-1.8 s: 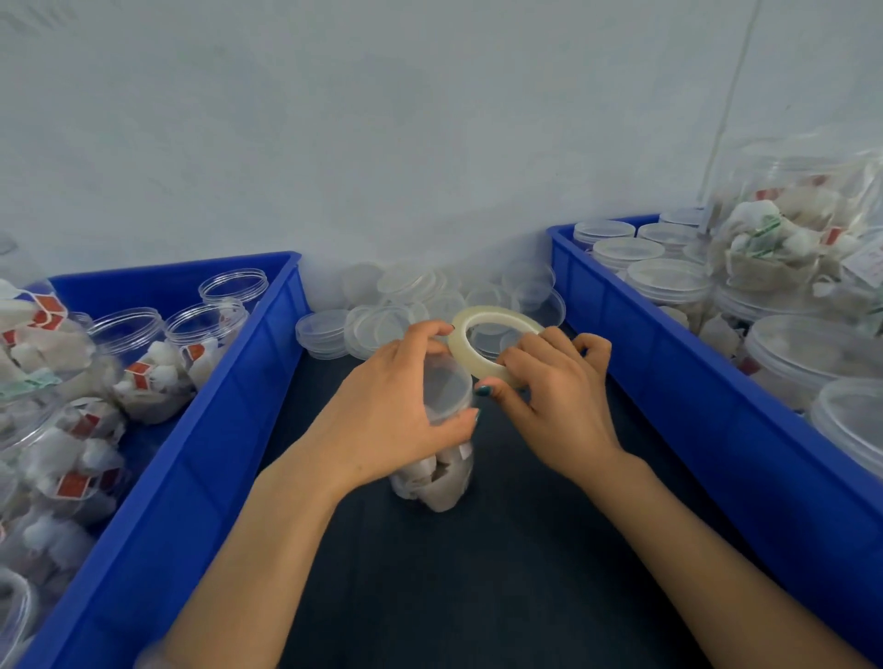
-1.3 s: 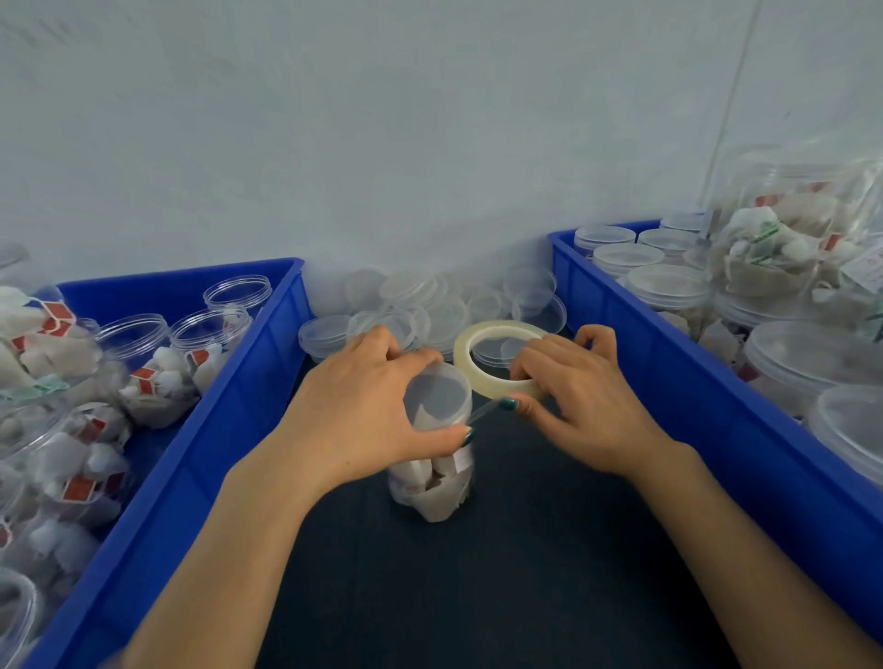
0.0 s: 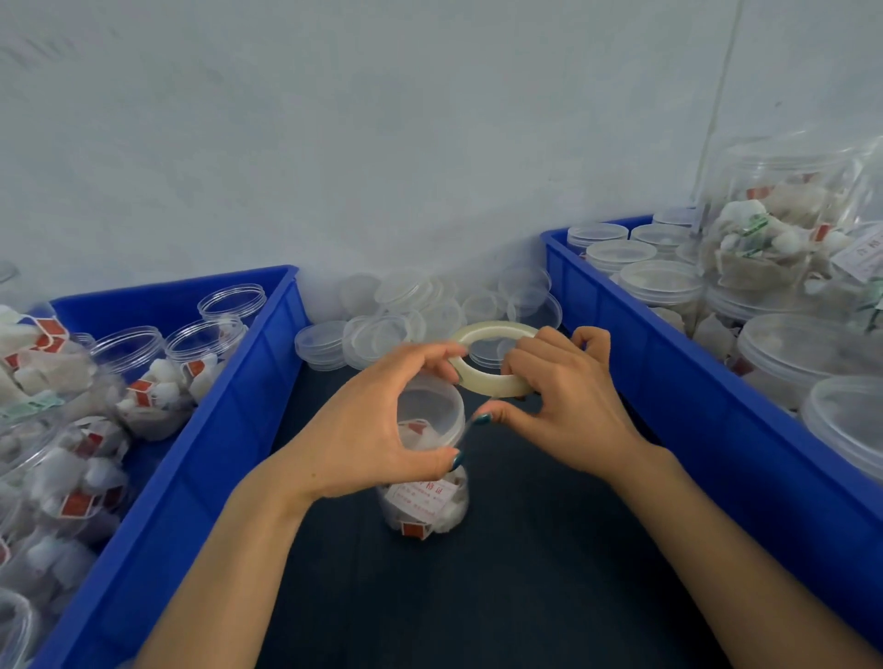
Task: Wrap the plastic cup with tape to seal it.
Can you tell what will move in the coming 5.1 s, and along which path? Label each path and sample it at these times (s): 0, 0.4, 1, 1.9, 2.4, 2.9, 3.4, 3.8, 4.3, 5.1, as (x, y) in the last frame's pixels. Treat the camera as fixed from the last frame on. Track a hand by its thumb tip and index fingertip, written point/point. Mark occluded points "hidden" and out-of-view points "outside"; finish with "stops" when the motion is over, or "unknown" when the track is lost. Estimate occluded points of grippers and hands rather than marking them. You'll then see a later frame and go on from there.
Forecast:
clear plastic cup of sachets with lid: (424, 462) (423, 459) (431, 458) (427, 463) (420, 465) (406, 470) (409, 476) (401, 473) (407, 477) (407, 468)
roll of clear tape: (497, 359) (490, 359) (486, 362) (495, 357) (486, 386) (484, 359) (478, 371) (470, 369) (468, 370) (466, 342)
left hand: (459, 458)/(468, 348) (455, 460)/(447, 365) (495, 434)/(462, 373) (469, 465)/(444, 352) (488, 469)/(452, 376) (440, 465)/(432, 372) (456, 448)/(448, 381) (438, 460)/(418, 360) (478, 442)/(422, 371) (448, 405)/(420, 370)
right hand: (475, 398)/(519, 397) (482, 387)/(511, 394) (473, 389)/(503, 395) (481, 387)/(520, 388) (448, 409)/(507, 411) (460, 402)/(501, 392) (446, 408)/(485, 405) (463, 403)/(485, 406) (459, 399)/(470, 401) (458, 399)/(456, 386)

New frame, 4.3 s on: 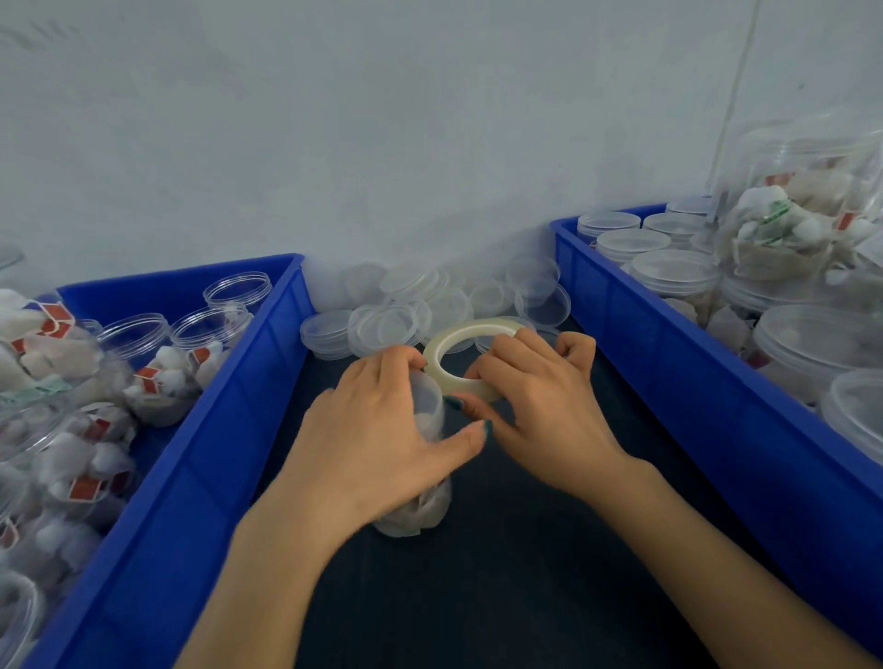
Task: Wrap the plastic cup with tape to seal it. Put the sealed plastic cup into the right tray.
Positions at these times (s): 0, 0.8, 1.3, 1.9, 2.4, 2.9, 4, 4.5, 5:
clear plastic cup of sachets with lid: (413, 466) (407, 460) (405, 463) (395, 451) (409, 462) (396, 449) (406, 444) (423, 424) (660, 167)
roll of clear tape: (476, 359) (473, 331) (521, 307) (478, 411) stops
left hand: (485, 432)/(428, 359) (455, 395)/(427, 359) (454, 401)/(428, 360) (458, 409)/(444, 377) (460, 375)/(435, 380) (439, 386)/(458, 402) (426, 319)/(429, 304) (371, 365)/(416, 362) (379, 386)/(416, 386)
right hand: (466, 388)/(477, 391) (464, 389)/(463, 375) (500, 323)/(502, 336) (455, 438)/(454, 440) (398, 498)/(403, 420) (378, 487)/(449, 347) (380, 475)/(416, 370) (396, 427)/(431, 353) (609, 134)/(733, 96)

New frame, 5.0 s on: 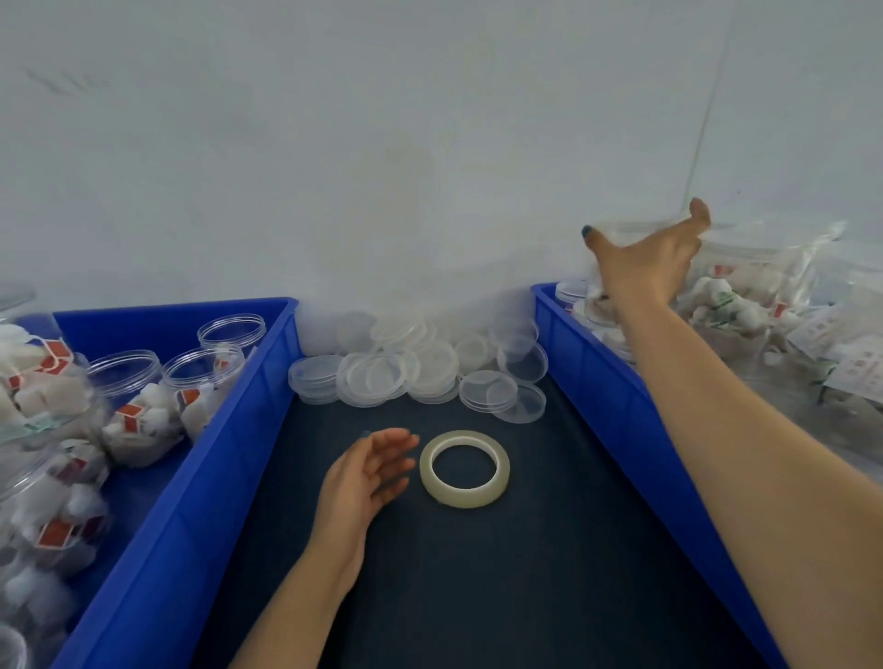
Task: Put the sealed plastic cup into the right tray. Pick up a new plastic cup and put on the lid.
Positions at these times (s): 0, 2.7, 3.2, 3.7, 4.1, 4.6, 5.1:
clear plastic cup of sachets with lid: (632, 269) (666, 276) stops
clear plastic cup of sachets with green label: (10, 650) outside (296, 454) (410, 459) (411, 455) (411, 458) (404, 459)
translucent round plastic lid: (519, 403) (519, 403) (519, 403) (519, 403) (512, 406) (515, 402) (500, 359)
right hand: (587, 224)/(686, 203) outside (293, 400)/(260, 362) (481, 390)/(485, 361) (510, 402)/(525, 367) (513, 417)/(520, 383) (547, 296)/(527, 306)

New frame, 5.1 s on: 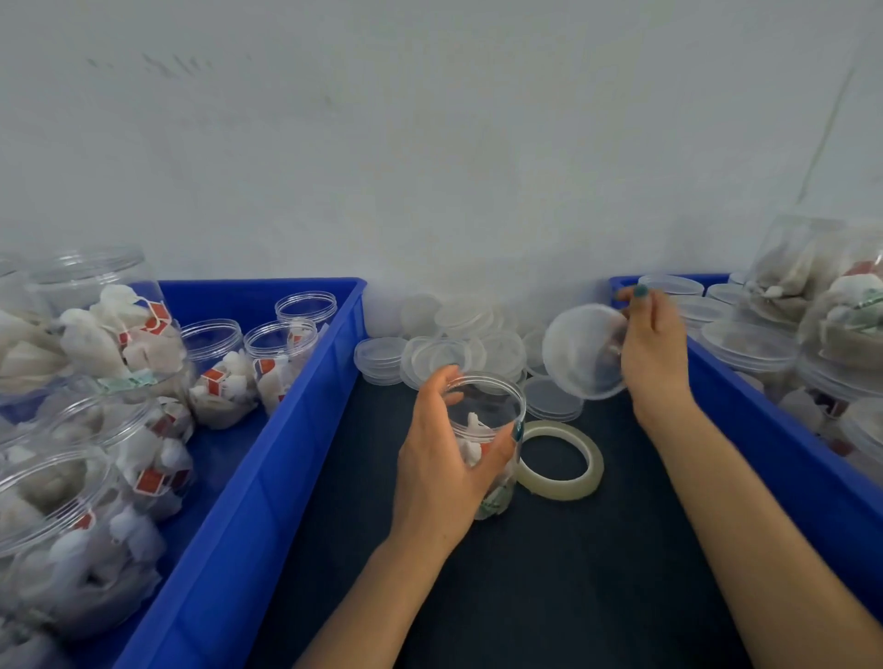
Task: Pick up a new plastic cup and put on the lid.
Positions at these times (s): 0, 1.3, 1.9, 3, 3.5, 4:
roll of clear tape: (557, 461) (557, 461) (557, 461) (557, 461) (557, 461) (558, 440)
clear plastic cup of sachets with green label: (481, 448) (485, 457) (494, 434) (499, 428) (490, 427) (475, 433)
translucent round plastic lid: (588, 352) (482, 399) (524, 360) (525, 363) (511, 366) (478, 386)
left hand: (523, 431)/(461, 363) (529, 483)/(466, 406) (477, 411)/(495, 419) (537, 453)/(482, 385) (527, 456)/(472, 388) (507, 461)/(455, 401)
right hand: (643, 286)/(616, 297) (445, 430)/(426, 368) (499, 358)/(467, 328) (482, 369)/(467, 335) (488, 400)/(481, 333) (552, 472)/(551, 465)

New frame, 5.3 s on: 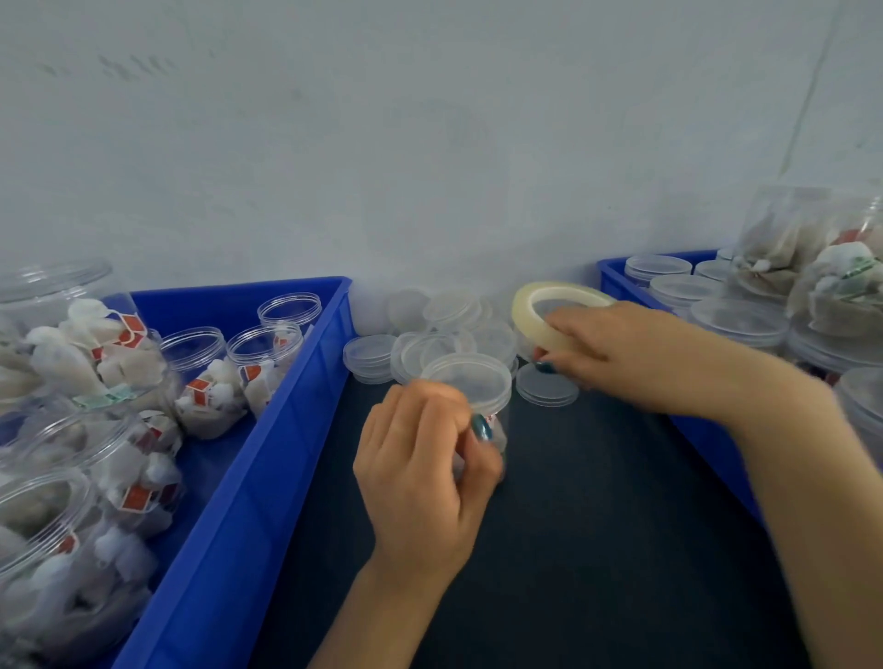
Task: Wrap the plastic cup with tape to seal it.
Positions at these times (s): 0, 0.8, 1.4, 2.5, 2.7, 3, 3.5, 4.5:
roll of clear tape: (564, 319) (475, 356) (554, 339) (547, 357) (548, 357) (545, 356) (537, 344) (545, 344)
clear plastic cup of sachets with green label: (469, 421) (469, 421) (469, 421) (475, 427) (471, 426) (471, 427) (476, 436) (469, 448)
left hand: (470, 415)/(464, 437) (399, 366)/(392, 388) (430, 422)/(419, 446) (447, 411)/(421, 371) (463, 413)/(442, 370) (410, 340)/(421, 337) (531, 394)/(468, 342) (516, 431)/(507, 358)
right hand: (534, 353)/(540, 349) (462, 360)/(490, 360) (556, 355)/(571, 371) (542, 373)/(555, 384) (541, 373)/(554, 386) (537, 373)/(551, 385) (538, 369)/(542, 381) (530, 380)/(566, 383)

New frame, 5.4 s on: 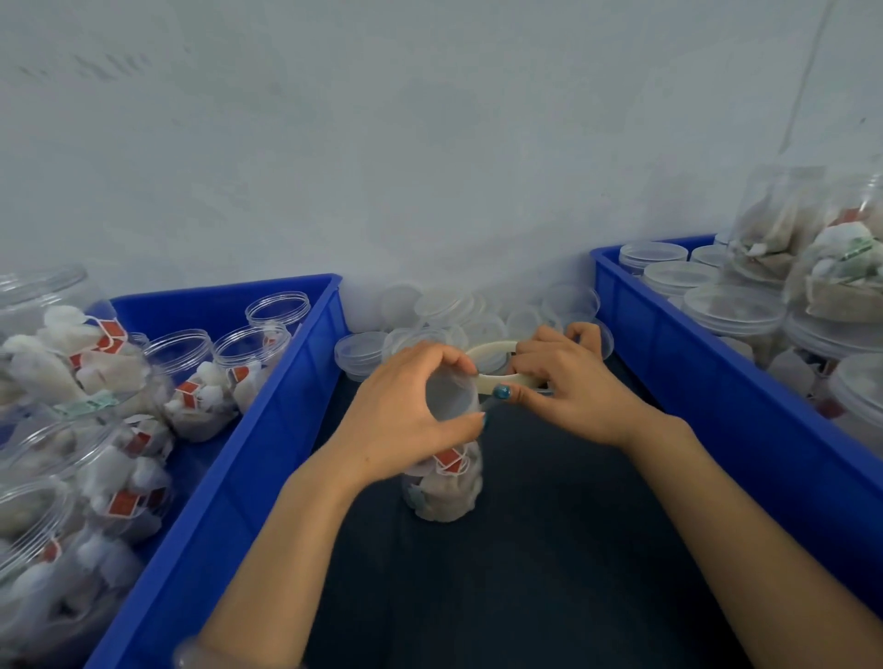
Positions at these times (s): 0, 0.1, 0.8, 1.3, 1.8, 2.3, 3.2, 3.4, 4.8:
roll of clear tape: (504, 367) (504, 362) (500, 366) (493, 367) (502, 360) (491, 357) (482, 359) (486, 355) (519, 327)
clear plastic cup of sachets with green label: (443, 451) (438, 451) (435, 450) (430, 446) (442, 454) (432, 453) (441, 453) (437, 453) (454, 473)
translucent round plastic lid: (443, 392) (438, 394) (432, 393) (427, 390) (440, 401) (430, 396) (433, 390) (431, 388) (458, 407)
left hand: (486, 420)/(478, 364) (477, 429)/(472, 333) (480, 409)/(402, 385) (473, 421)/(446, 353) (478, 448)/(476, 380) (475, 417)/(430, 360) (492, 393)/(430, 365) (483, 395)/(436, 359) (501, 413)/(461, 378)
right hand: (496, 381)/(523, 396) (500, 381)/(526, 393) (484, 386)/(501, 390) (483, 388)/(514, 393) (479, 385)/(522, 389) (492, 373)/(513, 384) (494, 380)/(496, 388) (488, 378)/(491, 384) (515, 343)/(523, 358)

